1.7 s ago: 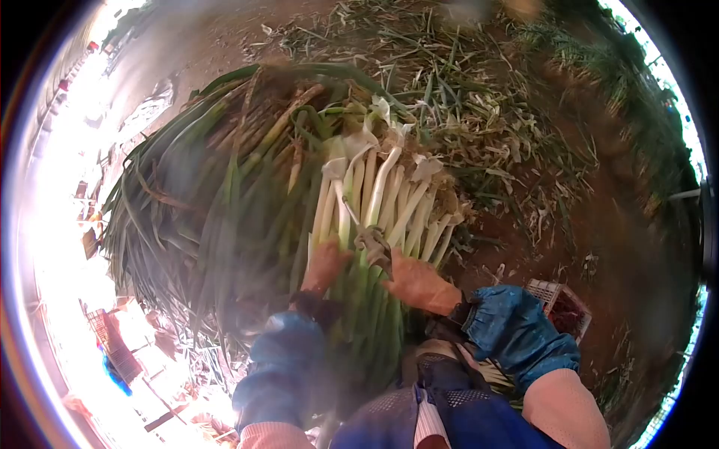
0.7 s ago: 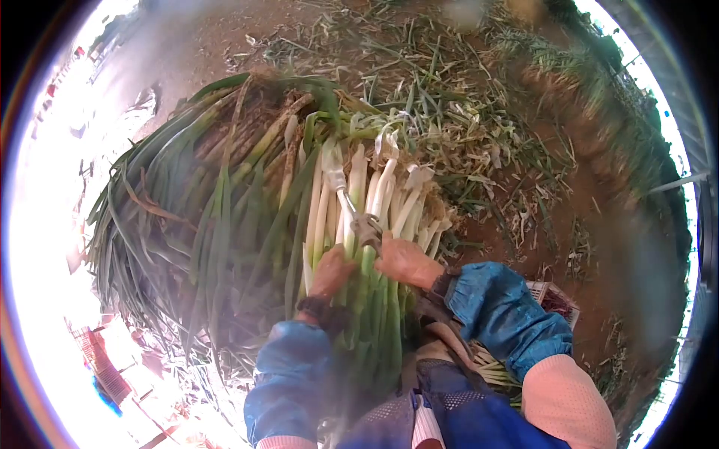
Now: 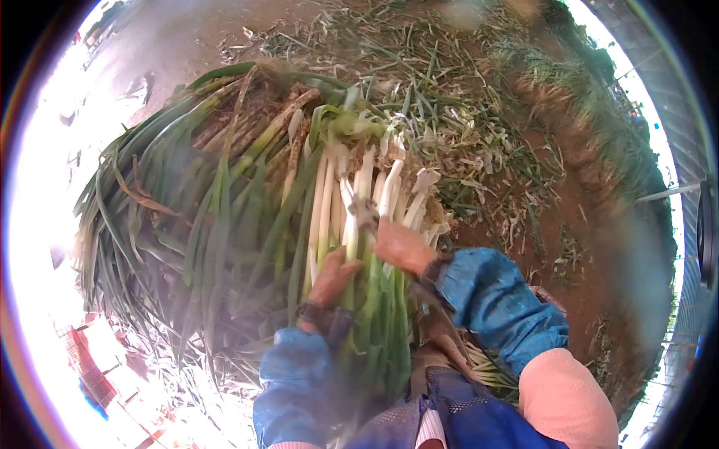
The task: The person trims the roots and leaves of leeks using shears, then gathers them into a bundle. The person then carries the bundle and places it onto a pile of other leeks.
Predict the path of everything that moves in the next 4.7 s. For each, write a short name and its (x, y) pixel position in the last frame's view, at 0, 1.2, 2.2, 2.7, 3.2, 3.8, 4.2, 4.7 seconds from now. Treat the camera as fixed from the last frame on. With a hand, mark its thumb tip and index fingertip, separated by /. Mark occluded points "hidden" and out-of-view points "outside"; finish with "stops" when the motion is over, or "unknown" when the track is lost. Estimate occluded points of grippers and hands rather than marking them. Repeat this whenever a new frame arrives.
metal shears: (363, 212) (424, 445) hidden hidden hidden hidden hidden hidden
bundle of peeled leeks: (366, 241) (366, 241) (366, 241) (366, 241) (366, 241) (345, 270) (339, 277) (333, 265)
left hand: (358, 262)/(359, 257) (439, 300)/(427, 289) (373, 279)/(360, 260) (339, 264)/(326, 244) (370, 259)/(349, 242) (383, 255)/(347, 231) (401, 268)/(377, 236) (398, 262)/(376, 238)
right hand: (372, 245)/(388, 229) (418, 446)/(418, 447) (455, 415)/(452, 415) (425, 264)/(426, 249) (342, 220)/(350, 209) (480, 84)/(481, 81) (419, 192)/(420, 192) (421, 176)/(416, 159)

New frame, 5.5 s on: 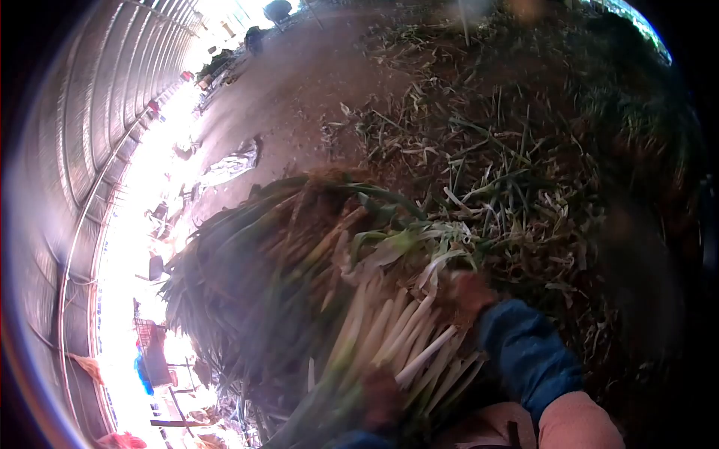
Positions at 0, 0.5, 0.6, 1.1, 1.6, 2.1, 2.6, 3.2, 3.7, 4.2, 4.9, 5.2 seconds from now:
bundle of peeled leeks: (384, 361) (371, 373) (375, 379) (387, 384) (386, 376) (395, 375) (398, 373) (402, 380) (407, 375) (405, 380) (416, 378) (408, 378)
handful of green leek leaves: hidden hidden hidden hidden hidden hidden hidden hidden (356, 319) (364, 322) (425, 121) hidden
left hand: (395, 380)/(383, 362) (394, 371)/(371, 347) (396, 379)/(370, 354) (397, 386)/(370, 355) (374, 358)/(342, 342) (357, 347)/(334, 345) (361, 349)/(341, 349) (369, 352)/(353, 353) (373, 356)/(357, 356) (381, 360)/(364, 360) (385, 366)/(365, 362) (388, 362)/(364, 358)
right hand: (458, 288)/(462, 285) (417, 290)/(413, 284) (437, 292)/(436, 287) (428, 276)/(429, 263) (444, 236)/(440, 205) (489, 212)/(492, 200) (359, 304)/(343, 281) (402, 281)/(400, 280) (374, 297)/(340, 280) (378, 314)/(374, 310) (466, 108)/(467, 89) (417, 270)/(425, 263)

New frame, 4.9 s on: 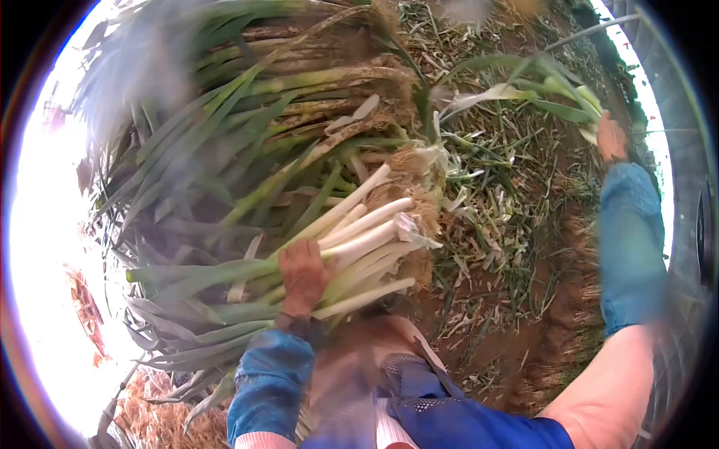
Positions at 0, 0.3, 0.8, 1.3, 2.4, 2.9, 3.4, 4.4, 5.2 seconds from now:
bundle of peeled leeks: (321, 273) (328, 265) (330, 260) (335, 257) (346, 274) (348, 281) (339, 285) (339, 289) (335, 295)
leek leaf with white skin: hidden hidden hidden hidden (407, 149) (407, 149) (437, 155) hidden hidden
left hand: (336, 263)/(314, 246) (340, 258)/(317, 241) (339, 258)/(312, 242) (350, 260)/(320, 244) (351, 273)/(331, 248) (357, 284)/(337, 257) (351, 284)/(331, 259) (356, 290)/(335, 265) (354, 301)/(334, 270)
right hand: (582, 123)/(590, 114) (422, 178)/(427, 175) (405, 238)/(406, 234) (405, 217)/(405, 211) (426, 192)/(428, 192) (431, 165)/(438, 173) (493, 160)/(499, 158) (395, 193)/(388, 170) (373, 217)/(371, 214)

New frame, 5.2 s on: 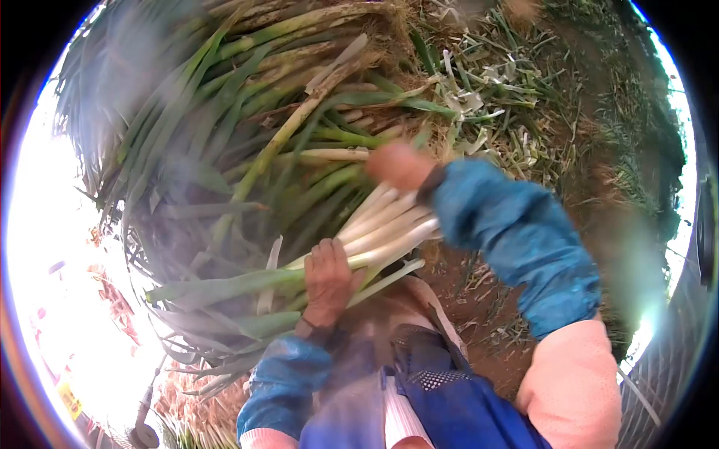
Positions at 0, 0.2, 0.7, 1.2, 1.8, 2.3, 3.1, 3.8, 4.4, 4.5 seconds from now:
bundle of peeled leeks: (340, 264) (348, 263) (357, 262) (363, 272) (368, 272) (373, 263) (379, 271) (382, 267) (377, 272) (376, 274)
long green leek leaf: (320, 191) (450, 79) hidden hidden hidden hidden hidden hidden hidden hidden
left hand: (363, 268)/(336, 237) (367, 269)/(341, 242) (366, 269)/(344, 243) (372, 287)/(357, 264) (375, 290)/(363, 269) (371, 286)/(359, 263) (388, 298)/(375, 273) (391, 289)/(377, 250) (389, 279)/(372, 254) (390, 281)/(373, 257)
right hand: (379, 169)/(376, 166) (544, 59)/(551, 59) (478, 136)/(486, 134) (466, 181)/(466, 184) (515, 160)/(511, 163) (460, 208)/(453, 205) (458, 229)/(453, 227) (430, 181)/(431, 187) (538, 145)/(539, 147) (540, 138)/(544, 137)

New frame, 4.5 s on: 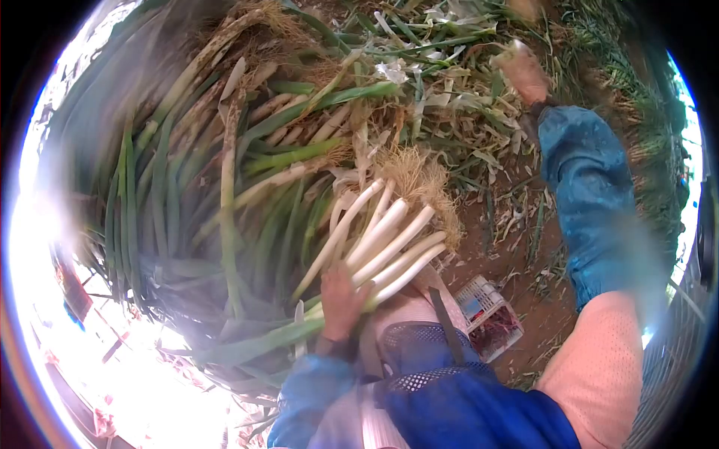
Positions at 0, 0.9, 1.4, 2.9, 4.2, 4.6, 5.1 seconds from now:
bundle of peeled leeks: (354, 283) (351, 294) (353, 300) (352, 304) (357, 301) stops
left hand: (371, 285)/(345, 266) (358, 290)/(340, 284) (367, 300)/(347, 293) (372, 306)/(354, 299) stops
right hand: (493, 64)/(499, 61) (479, 78)/(485, 65) (415, 151)/(410, 148) (429, 134)/(428, 131) (381, 204)/(386, 201) (393, 209)/(396, 198) (487, 119)/(482, 110)

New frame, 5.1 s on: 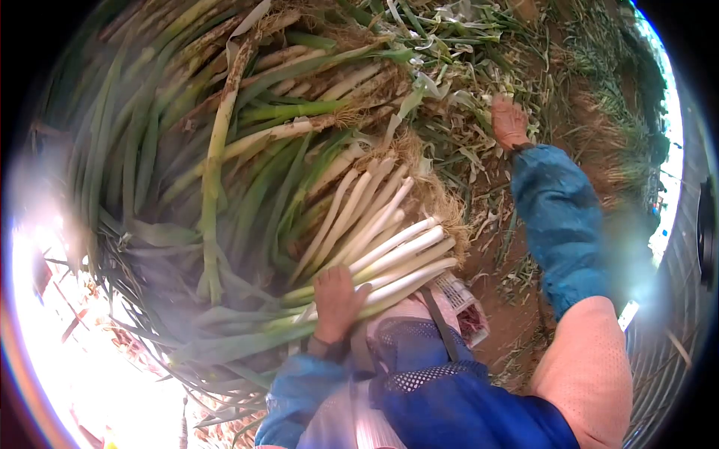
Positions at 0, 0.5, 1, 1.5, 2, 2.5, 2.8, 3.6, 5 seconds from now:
bundle of peeled leeks: (352, 278) (354, 281) (352, 279) (367, 275) (369, 285) (366, 290) (365, 288) (364, 288) (370, 283)
left hand: (369, 289)/(349, 277) (369, 291)/(349, 277) (368, 292)/(350, 274) (366, 251)/(352, 240) (377, 262)/(359, 262) (377, 267)/(359, 262) (376, 267)/(360, 264) (378, 266)/(359, 266) (386, 270)/(365, 241)
right hand: (499, 111)/(494, 102) (373, 225)/(372, 202) (367, 224)/(369, 200) (390, 248)/(392, 225) (424, 198)/(427, 187) (375, 236)/(379, 212) (462, 138)/(461, 133) (442, 147)/(437, 145) (402, 232)/(404, 227)

